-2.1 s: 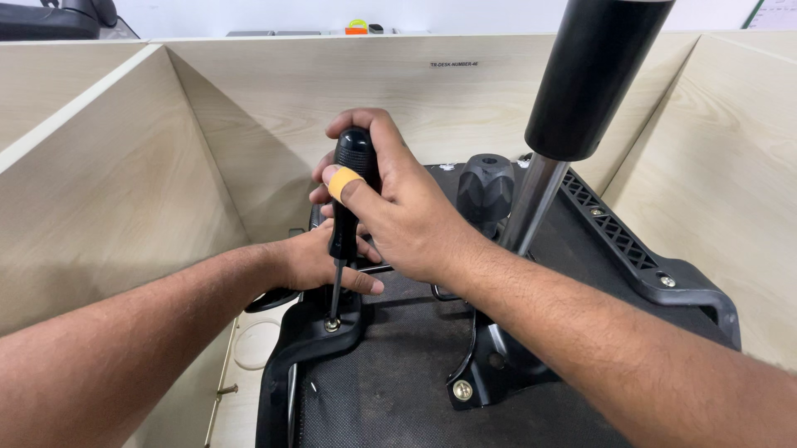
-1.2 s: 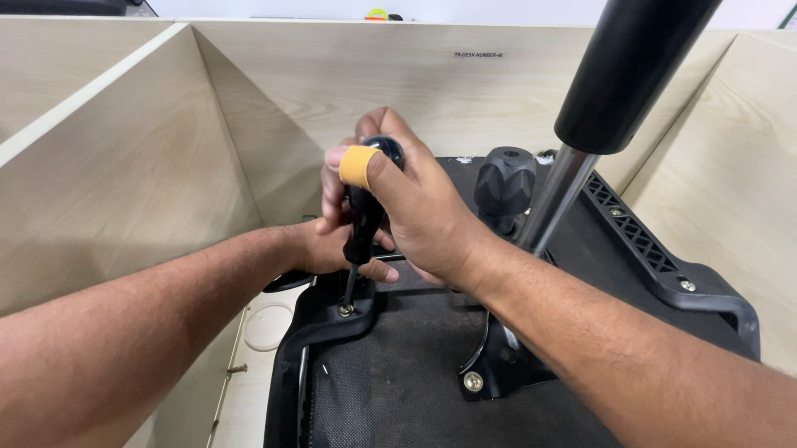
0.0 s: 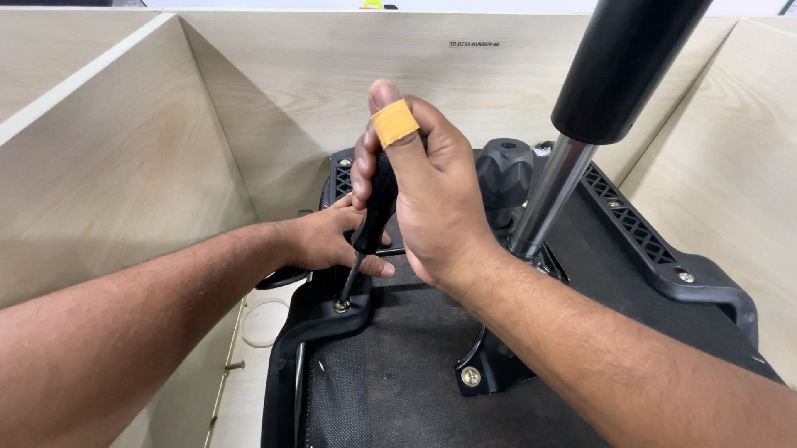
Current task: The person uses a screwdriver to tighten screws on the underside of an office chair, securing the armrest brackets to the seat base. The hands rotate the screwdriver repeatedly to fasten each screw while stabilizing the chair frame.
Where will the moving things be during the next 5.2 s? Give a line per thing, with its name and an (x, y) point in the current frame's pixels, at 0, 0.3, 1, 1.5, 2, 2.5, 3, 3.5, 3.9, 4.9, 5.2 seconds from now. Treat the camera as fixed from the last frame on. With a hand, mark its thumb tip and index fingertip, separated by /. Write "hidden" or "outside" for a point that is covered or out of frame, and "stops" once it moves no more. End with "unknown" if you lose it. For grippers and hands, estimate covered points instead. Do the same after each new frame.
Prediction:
black-handled screwdriver: (376, 212) (377, 221) (388, 210) (381, 214) (376, 208) (391, 225) (385, 216) (375, 215) (383, 214) (382, 221) (370, 211)
left hand: (389, 274)/(384, 238) (390, 277)/(388, 241) (374, 270)/(365, 275) (375, 281)/(355, 270) (372, 284)/(347, 266) (378, 293)/(346, 276) (378, 288)/(348, 276) (374, 289)/(343, 276) (376, 286)/(348, 275) (375, 291)/(352, 282) (371, 285)/(345, 277)
right hand: (382, 93)/(374, 156) (365, 114)/(393, 184) (392, 88)/(383, 162) (372, 76)/(355, 145) (388, 55)/(360, 145) (392, 119)/(399, 179) (403, 105)/(390, 164) (386, 119)/(374, 154) (408, 100)/(388, 139) (399, 72)/(375, 171) (375, 102)/(362, 148)

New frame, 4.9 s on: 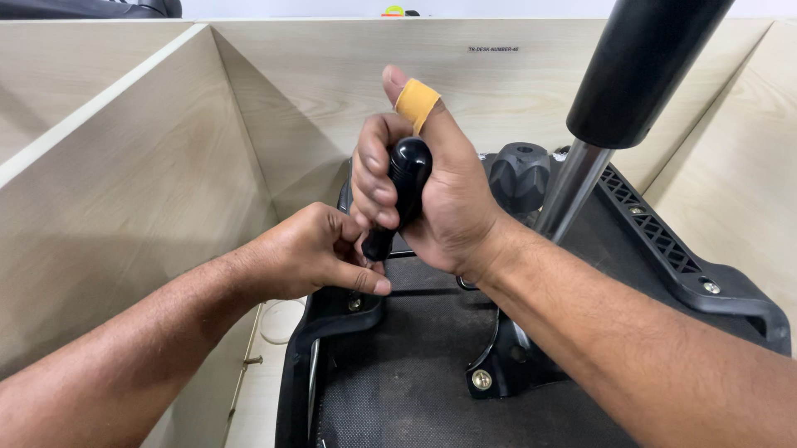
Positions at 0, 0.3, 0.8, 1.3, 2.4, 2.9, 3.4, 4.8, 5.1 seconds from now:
black-handled screwdriver: (391, 218) (380, 209) (383, 205) (401, 212) (399, 205) (402, 204) (409, 196) (422, 199) (415, 194)
brass screw: (355, 304) (353, 301) (351, 303) (359, 303) (363, 292) (364, 290) (364, 284) (370, 283) (373, 283)
left hand: (384, 288)/(363, 278) (381, 282)/(356, 274) (378, 279)/(352, 271) (354, 262)/(358, 252) (343, 295)/(334, 299) (341, 267)/(355, 299) (322, 269)/(350, 283) (325, 277)/(347, 299) (329, 280)/(350, 305)
right hand: (406, 72)/(383, 168) (384, 102)/(372, 147) (412, 81)/(389, 140) (421, 88)/(401, 157) (432, 86)/(403, 136) (432, 62)/(409, 138) (454, 62)/(423, 124) (489, 74)/(440, 142) (473, 63)/(420, 127)

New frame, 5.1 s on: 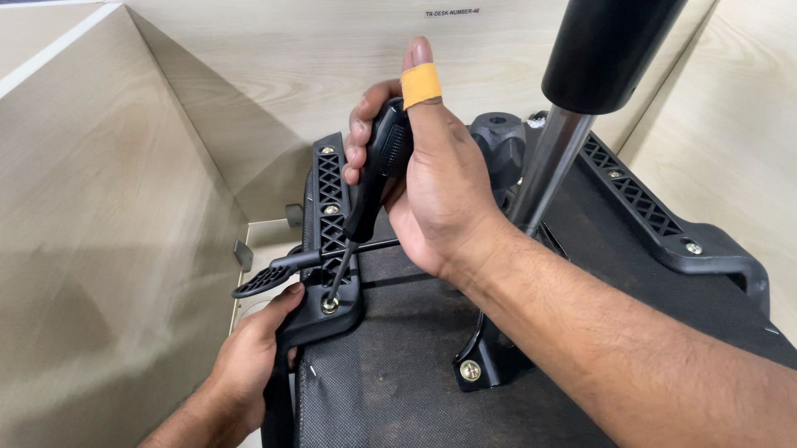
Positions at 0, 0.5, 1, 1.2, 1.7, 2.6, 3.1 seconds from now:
black-handled screwdriver: (370, 194) (372, 204) (360, 208) (364, 212) (371, 221) (342, 201) (352, 211)
brass screw: (330, 304) (325, 306) (323, 311) (321, 313) (317, 315) (311, 318) (306, 315)
left hand: (295, 289)/(322, 313) (298, 288)/(323, 311) (296, 287)/(322, 315) (273, 299)/(270, 312) (350, 276)/(330, 238) (351, 234)/(352, 229) (358, 245)/(350, 236)
right hand: (421, 31)/(368, 115) (392, 53)/(386, 124) (405, 28)/(363, 159) (425, 36)/(371, 147) (423, 35)/(386, 151) (295, 144)/(320, 142) (347, 191)/(374, 177)

